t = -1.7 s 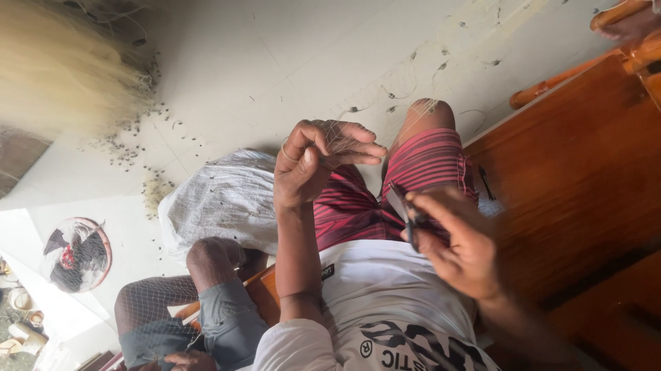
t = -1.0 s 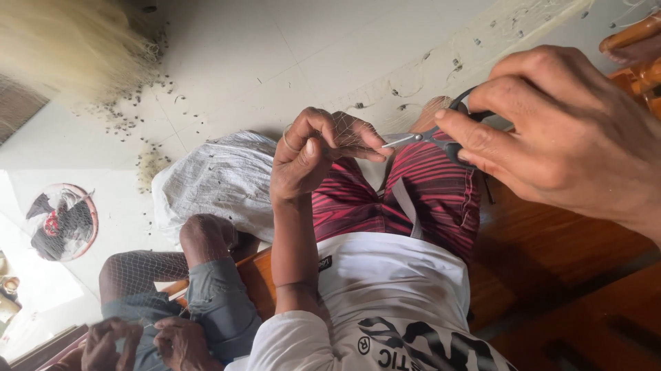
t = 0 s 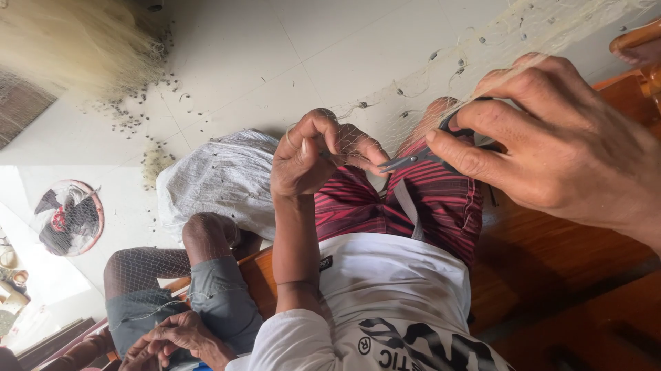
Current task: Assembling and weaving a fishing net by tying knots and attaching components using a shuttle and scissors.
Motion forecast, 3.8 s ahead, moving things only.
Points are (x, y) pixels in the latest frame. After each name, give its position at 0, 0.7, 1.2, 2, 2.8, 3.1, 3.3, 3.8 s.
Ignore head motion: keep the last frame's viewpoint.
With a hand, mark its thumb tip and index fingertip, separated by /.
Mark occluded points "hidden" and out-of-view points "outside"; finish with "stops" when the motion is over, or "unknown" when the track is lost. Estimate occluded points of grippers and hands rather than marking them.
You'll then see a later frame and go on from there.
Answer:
black-handled scissors: (430, 153) (432, 153) (426, 154) (422, 152) (457, 166) (450, 157) (434, 168) (448, 185)
pale nylon fishing net with sinkers: (429, 95) (429, 96) (426, 96) (429, 96) (443, 96) (447, 96) (436, 87) (443, 77)
left hand: (308, 146)/(334, 149) (311, 146)/(339, 147) (310, 143)/(334, 151) (303, 141)/(331, 148) (347, 146)/(344, 140) (360, 157)/(333, 140) (364, 137)/(315, 121) (374, 125)/(331, 114)
right hand: (473, 139)/(436, 138) (470, 136)/(437, 132) (475, 132)/(434, 136) (464, 130)/(435, 131) (474, 173)/(471, 152) (481, 167)/(462, 143) (461, 178)/(446, 157) (472, 205)/(447, 163)

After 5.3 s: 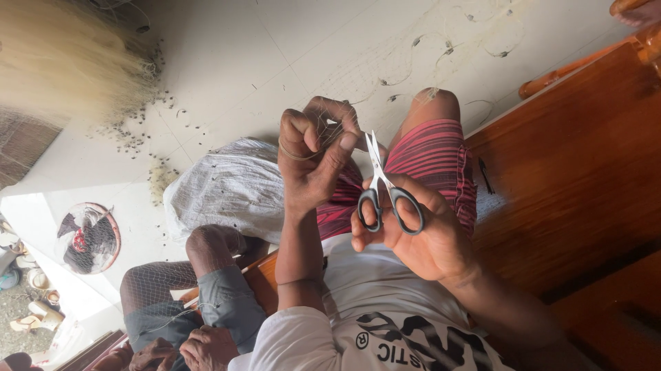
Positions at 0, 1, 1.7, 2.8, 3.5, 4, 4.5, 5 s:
black-handled scissors: (382, 188) (393, 182) (399, 181) (392, 186) (390, 184) (391, 185) (516, 185) (534, 216)
pale nylon fishing net with sinkers: (403, 77) (408, 76) (414, 77) (422, 81) (419, 82) (425, 86) (414, 82) (435, 88)
left hand: (352, 141)/(312, 143) (359, 142)/(314, 142) (361, 145)/(318, 145) (366, 149)/(327, 153) (361, 152)/(324, 162) (367, 158)/(329, 165) (314, 140)/(310, 140) (354, 143)/(348, 140)
right hand: (402, 205)/(371, 183) (405, 205)/(376, 194) (408, 209)/(376, 194) (391, 213)/(368, 187) (397, 213)/(371, 186) (392, 217)/(369, 188) (510, 189)/(525, 174) (528, 214)/(539, 217)

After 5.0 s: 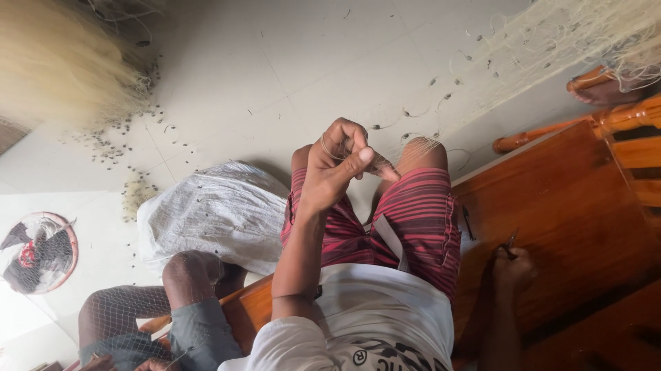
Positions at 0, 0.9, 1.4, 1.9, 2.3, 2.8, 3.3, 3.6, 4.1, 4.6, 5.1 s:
dark netting shuttle: (468, 223) (468, 223) (456, 216) (433, 204) (397, 184) (396, 168) (382, 149) (378, 143) (428, 175) (458, 189) (474, 188)
pale nylon fishing net with sinkers: (449, 113) (472, 120) (479, 120) (478, 111) (458, 111) (449, 104) (455, 109) (454, 102) (445, 111) (434, 119) (432, 116)
left hand: (375, 153)/(368, 151) (366, 156)/(371, 163) (382, 199)/(382, 189) (378, 173)/(378, 165) (367, 175)/(370, 165) (366, 173)/(367, 163) (357, 174)/(370, 165) (366, 178)/(367, 168) (364, 166)/(366, 161) (371, 172)/(371, 165) (363, 166)/(364, 161)
right hand: (501, 250)/(511, 252) (472, 207)/(470, 210) (480, 218)/(477, 218) (478, 205)/(501, 211) (397, 182)/(396, 176) (388, 172)/(390, 161) (384, 148)/(382, 146) (379, 146)/(378, 139) (433, 180)/(435, 168) (479, 201)/(481, 185) (493, 206)/(500, 186)

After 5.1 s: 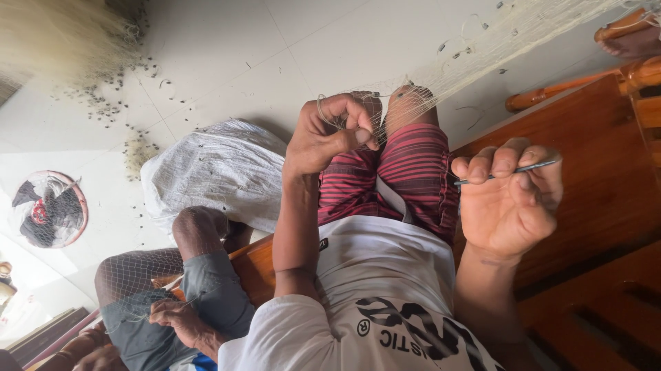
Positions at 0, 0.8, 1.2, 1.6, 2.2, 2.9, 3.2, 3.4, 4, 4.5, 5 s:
dark netting shuttle: (506, 172) (389, 149) (362, 138) (391, 141) (422, 144) (434, 180) (441, 200) hidden hidden hidden hidden
pale nylon fishing net with sinkers: (449, 74) (446, 85) (452, 76) (454, 75) (453, 78) (442, 77) (441, 77) (440, 75) (450, 76) (450, 76) (470, 83)
left hand: (365, 134)/(366, 129) (375, 152)/(372, 144) (380, 148)/(378, 143) (369, 145)/(366, 139) (365, 153)/(361, 149) (362, 143)/(355, 143) (362, 142)/(357, 142) (360, 143)/(354, 141) (362, 146)/(356, 143) (364, 147)/(358, 145) (354, 144)/(360, 153)
right hand: (513, 184)/(525, 162) (398, 147)/(387, 143) (370, 147)/(369, 131) (333, 250)/(329, 253) (423, 146)/(421, 135) (398, 221)/(389, 225) (463, 290)/(450, 269) (467, 216)/(471, 201) (399, 218)/(393, 212) (390, 236)/(380, 242) (379, 228)/(369, 223)

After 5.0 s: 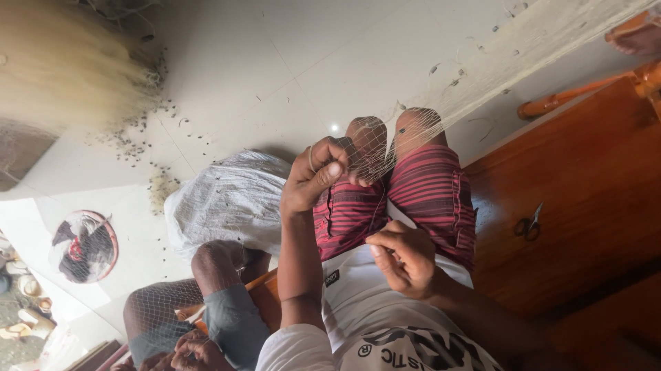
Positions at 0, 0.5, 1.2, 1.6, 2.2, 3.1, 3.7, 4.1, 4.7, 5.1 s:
dark netting shuttle: hidden (334, 245) hidden hidden (392, 173) hidden hidden hidden hidden (392, 147)
pale nylon fishing net with sinkers: (444, 103) (482, 104) (453, 99) (439, 102) (433, 102) (445, 98) (444, 91) (439, 91) (435, 93) (418, 94)
left hand: (342, 167)/(351, 175) (379, 223)/(362, 194) (362, 166)/(360, 179) (360, 167)/(355, 179) (348, 151)/(347, 168) (358, 148)/(357, 164) (362, 143)/(363, 159) (350, 205)/(346, 161) (362, 159)/(339, 161) (365, 151)/(338, 160)
right hand: (374, 244)/(366, 240) (335, 242)/(328, 231) (422, 188)/(413, 169) (417, 163)/(400, 164) (409, 167)/(390, 171) (399, 171)/(387, 172) (357, 256)/(346, 267) (323, 267)/(312, 262) (420, 241)/(408, 221) (399, 146)/(388, 139)

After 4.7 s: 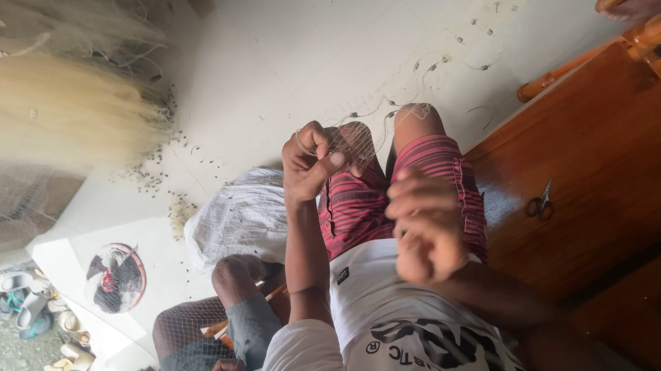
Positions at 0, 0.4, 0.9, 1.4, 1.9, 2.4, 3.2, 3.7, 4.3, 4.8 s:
dark netting shuttle: hidden (370, 148) (362, 155) (362, 154) (363, 152) (359, 161) (364, 174) (365, 172) (402, 177) (392, 193)
pale nylon fishing net with sinkers: (408, 91) (390, 94) (394, 96) (397, 98) (399, 98) (408, 104) (420, 103) (438, 81) (418, 79) (413, 106)
left hand: (348, 164)/(327, 169) (348, 156)/(324, 168) (345, 157)/(324, 169) (351, 160)/(331, 168) (354, 164)/(331, 171) (358, 164)/(336, 171) (360, 171)/(341, 172) (372, 154)/(357, 150) (347, 164)/(334, 162) (349, 177)/(332, 180)
right hand: (406, 236)/(393, 218) (376, 147)/(364, 141) (370, 152)/(359, 152) (374, 149)/(361, 149) (375, 148)/(364, 148) (371, 156)/(360, 156) (381, 162)/(365, 162) (369, 172)/(356, 153) (390, 180)/(384, 172) (368, 196)/(369, 190)

